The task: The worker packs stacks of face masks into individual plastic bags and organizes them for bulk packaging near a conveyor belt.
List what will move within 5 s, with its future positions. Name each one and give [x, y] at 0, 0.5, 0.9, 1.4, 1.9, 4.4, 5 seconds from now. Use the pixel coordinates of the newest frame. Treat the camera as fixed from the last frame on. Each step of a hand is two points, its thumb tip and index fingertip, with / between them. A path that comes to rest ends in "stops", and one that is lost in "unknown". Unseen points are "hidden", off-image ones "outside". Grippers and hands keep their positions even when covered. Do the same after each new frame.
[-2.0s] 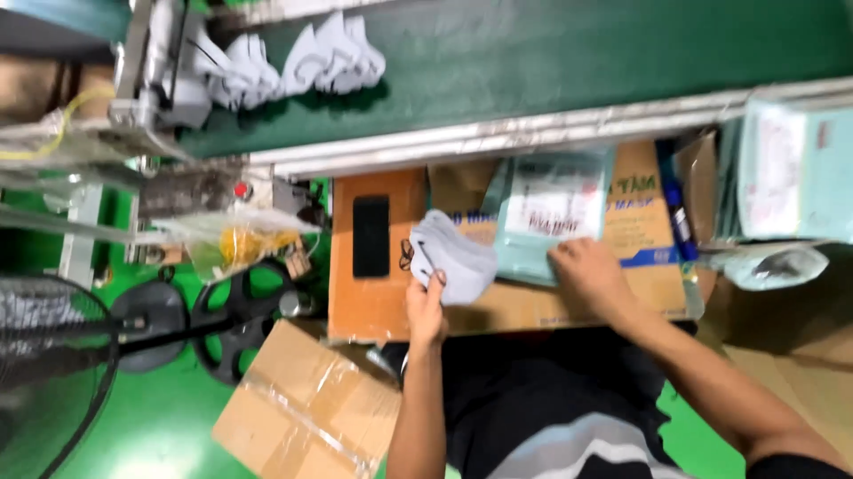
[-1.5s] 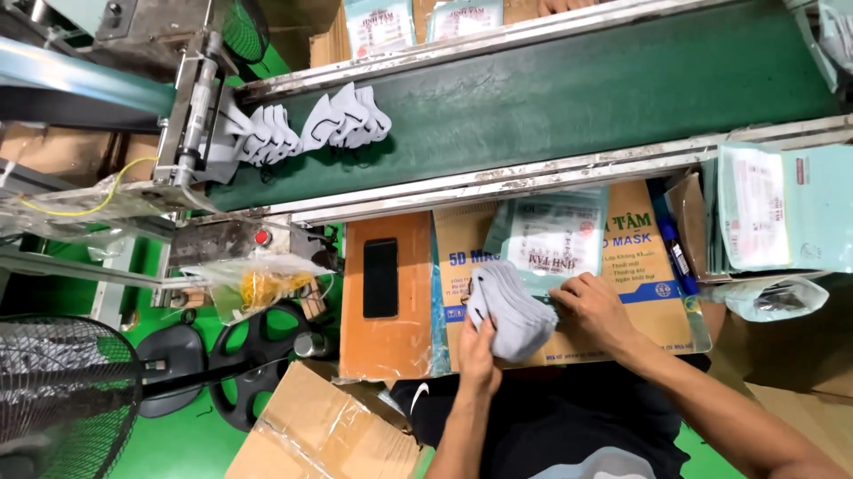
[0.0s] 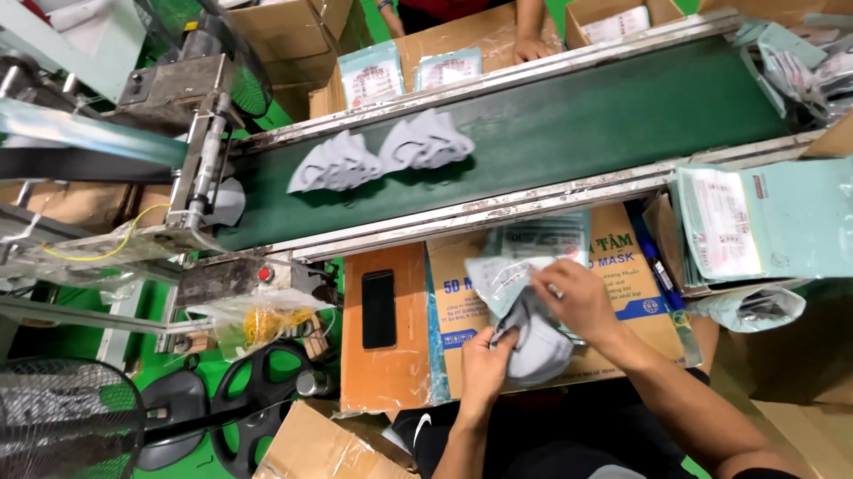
stack of gray face masks: [536, 339] [535, 337] [523, 308] [522, 295] [507, 344] hidden hidden
teal printed plastic bag: [510, 282] [518, 280] [530, 270] [509, 297] [510, 338] hidden hidden
left hand: [514, 331]/[517, 331] [518, 342]/[512, 331] [509, 338]/[508, 326] [470, 320]/[473, 312] [491, 347]/[466, 320] [400, 362]/[389, 347] [381, 193]/[356, 158]
right hand: [533, 288]/[535, 279] [539, 324]/[536, 286] [529, 314]/[523, 297] [513, 389]/[507, 365] [524, 346]/[521, 338] [533, 159]/[538, 143] [505, 169]/[510, 150]

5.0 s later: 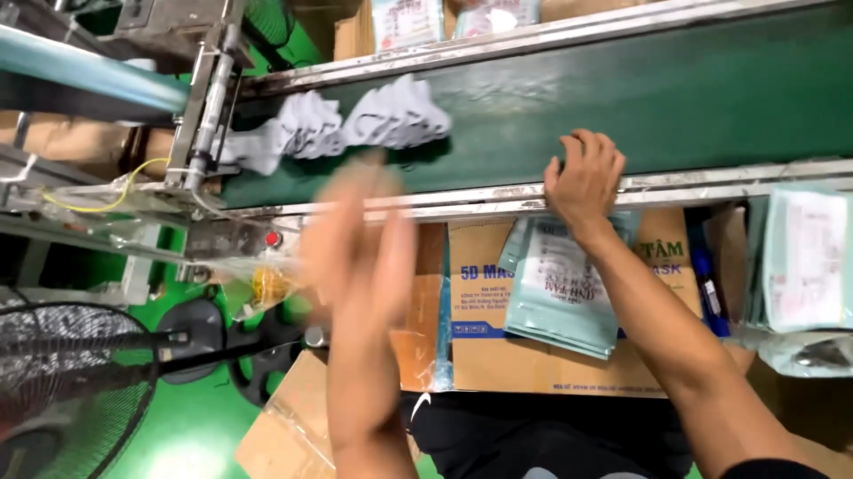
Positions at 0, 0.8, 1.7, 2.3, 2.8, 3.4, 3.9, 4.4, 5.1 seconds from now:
stack of gray face masks: [397, 116] [477, 101] [448, 311] [433, 319] [514, 352] [523, 387] [540, 367] [544, 315] [519, 398]
teal printed plastic bag: [565, 285] [565, 285] [565, 285] [565, 285] [569, 283] [510, 303] [556, 281] [548, 297] [525, 374]
left hand: [412, 197]/[385, 156] [481, 107]/[478, 98] [462, 343]/[421, 298] [424, 330]/[419, 314] [494, 358]/[491, 335] [515, 370]/[512, 356] [515, 371]/[501, 341] [474, 343]/[497, 322] [511, 409]/[487, 376]
right hand: [556, 162]/[567, 139] [554, 165]/[558, 147] [469, 350]/[456, 271] [568, 346]/[563, 328] [582, 354]/[564, 333] [542, 340]/[539, 334] [544, 347]/[544, 315] [525, 360]/[525, 332] [543, 387]/[539, 374]

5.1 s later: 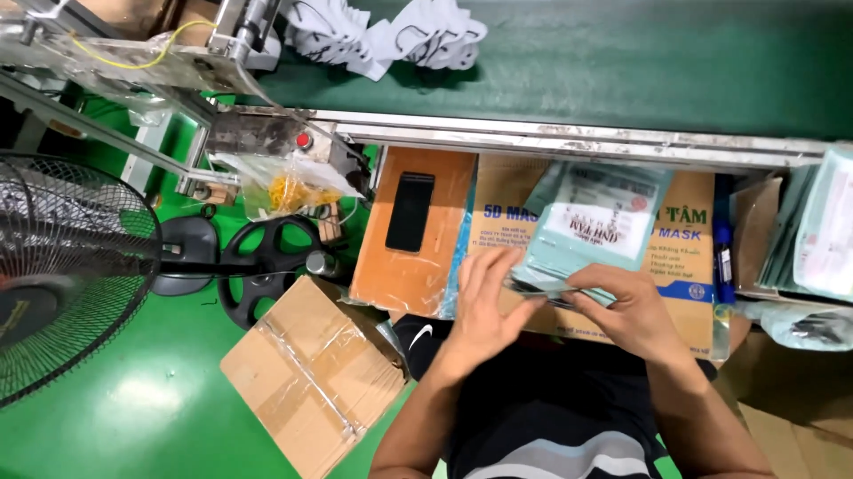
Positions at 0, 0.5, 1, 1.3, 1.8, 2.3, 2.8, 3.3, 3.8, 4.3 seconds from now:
stack of gray face masks: [549, 293] [551, 302] [551, 305] [560, 304] [557, 302] [560, 257] hidden hidden hidden hidden
teal printed plastic bag: [549, 287] [551, 296] [551, 301] [560, 300] [557, 298] [560, 249] hidden hidden hidden hidden
stack of gray face masks: [331, 33] [331, 33] [331, 33] [331, 33] [331, 33] [331, 33] [416, 38] [556, 131] [499, 274] [487, 265]
left hand: [540, 300]/[524, 264] [540, 308]/[539, 300] [539, 305]/[540, 296] [535, 304]/[535, 290] [521, 294]/[520, 285] [493, 214]/[478, 205] [429, 81]/[423, 23] [509, 181]/[536, 164] [480, 302]/[448, 248] [473, 277]/[458, 256]
right hand: [568, 296]/[566, 284] [564, 303]/[563, 294] [564, 301]/[561, 293] [576, 296]/[575, 288] [580, 284]/[576, 277] [615, 209]/[607, 198] [637, 108]/[664, 91] [553, 184]/[576, 130] [479, 304]/[491, 235] [486, 294]/[503, 241]

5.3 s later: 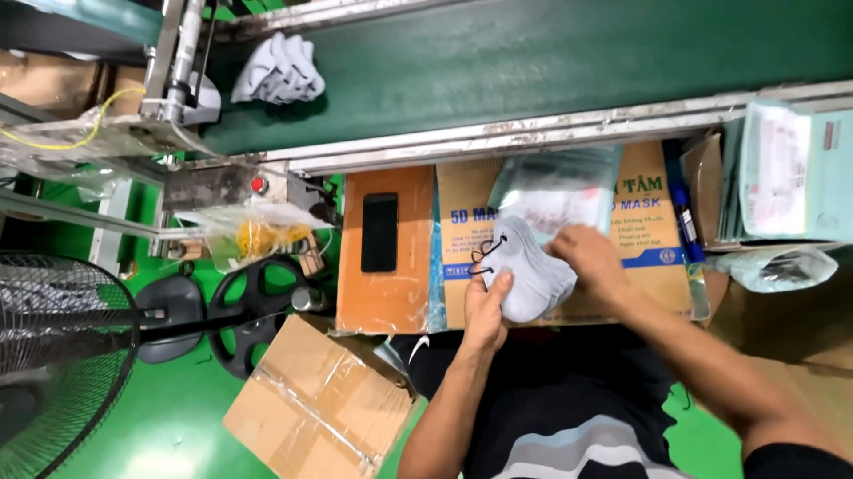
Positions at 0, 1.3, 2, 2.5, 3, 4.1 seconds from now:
stack of gray face masks: [528, 271] [528, 211] [608, 279] [603, 295] [593, 286] hidden
teal printed plastic bag: [556, 197] [535, 203] [585, 278] [578, 292] [573, 284] hidden
stack of gray face masks: [277, 71] [277, 71] [277, 71] [277, 71] [277, 71] [364, 63]
left hand: [509, 271]/[506, 252] [507, 260]/[511, 247] [537, 297]/[534, 294] [517, 292]/[520, 279] [513, 284]/[514, 273] [378, 71]/[379, 66]
right hand: [556, 274]/[551, 249] [530, 260]/[529, 243] [557, 295]/[564, 263] [551, 299]/[548, 286] [557, 274]/[555, 268] [556, 114]/[579, 80]

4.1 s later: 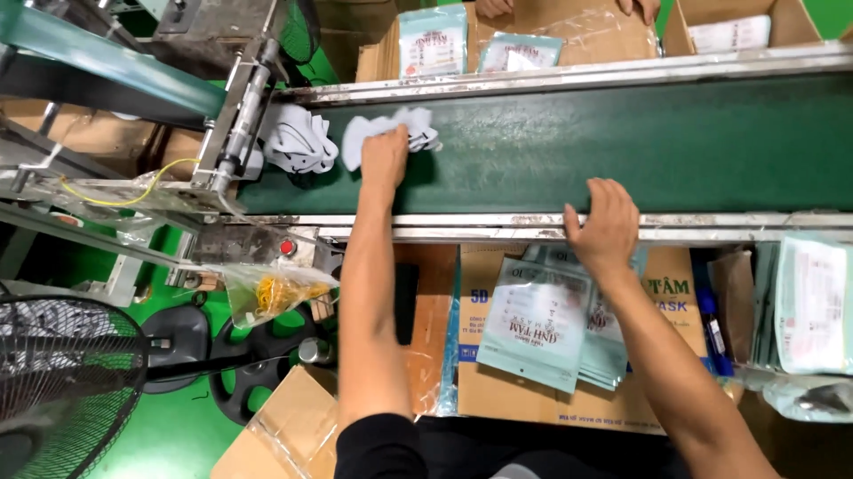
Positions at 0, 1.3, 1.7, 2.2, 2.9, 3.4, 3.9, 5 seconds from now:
stack of gray face masks: [389, 134] [446, 335] [441, 327] [485, 350] [539, 381] [542, 387] [559, 384] [526, 331]
teal printed plastic bag: [536, 321] [536, 321] [536, 321] [546, 316] [541, 320] [540, 333] [601, 324] [517, 342]
left hand: [402, 142]/[404, 137] [440, 355]/[435, 344] [432, 347]/[428, 332] [470, 369]/[470, 352] [524, 379]/[527, 376] [523, 390]/[516, 361] [546, 402]/[550, 392] [479, 357]/[484, 341]
right hand: [574, 204]/[599, 176] [500, 374]/[497, 331] [565, 380]/[552, 357] [555, 378]/[550, 366] [568, 352]/[571, 344] [572, 381]/[583, 348] [586, 364]/[575, 348] [545, 473]/[528, 438]

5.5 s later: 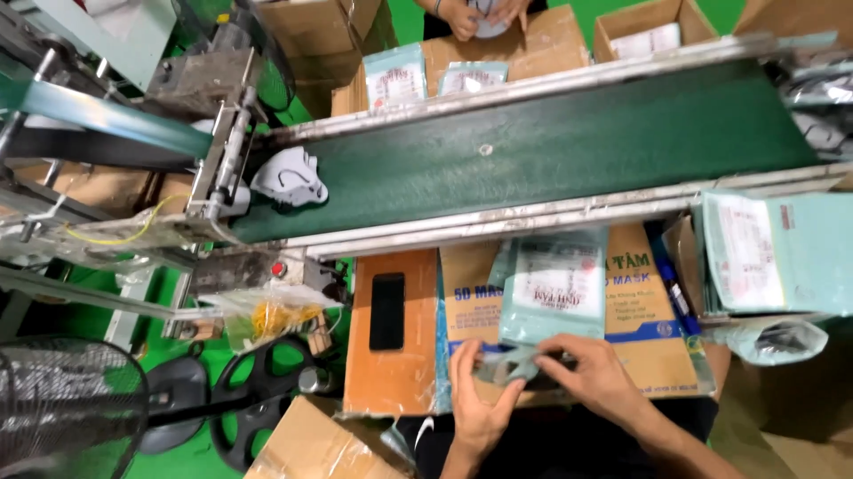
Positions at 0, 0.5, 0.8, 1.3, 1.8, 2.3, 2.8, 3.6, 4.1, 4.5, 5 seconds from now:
stack of gray face masks: [507, 369] [534, 399] [529, 393] [527, 391] [528, 388] [527, 384] [511, 321] hidden hidden hidden hidden
teal printed plastic bag: [507, 365] [532, 392] [526, 387] [527, 380] [523, 380] [523, 376] [507, 312] hidden hidden hidden hidden
stack of gray face masks: [289, 178] [289, 178] [289, 178] [289, 178] [289, 178] [289, 178] [289, 178] [289, 178] [289, 178] [353, 155] [443, 205]
left hand: [517, 379]/[486, 346] [522, 386]/[520, 379] [519, 381]/[517, 378] [507, 379]/[508, 373] [477, 367]/[472, 362] [472, 369]/[465, 367] [432, 360]/[427, 355] [571, 443]/[559, 450] [418, 233]/[405, 205] [381, 171]/[380, 139] [437, 254]/[452, 237]
right hand: [539, 365]/[538, 352] [540, 383]/[536, 373] [541, 376]/[536, 371] [540, 376]/[532, 368] [536, 362]/[523, 352] [526, 357]/[516, 346] [549, 302]/[539, 293] [563, 278]/[553, 272] [592, 297]/[597, 286] [598, 296]/[611, 281] [557, 323]/[573, 300]

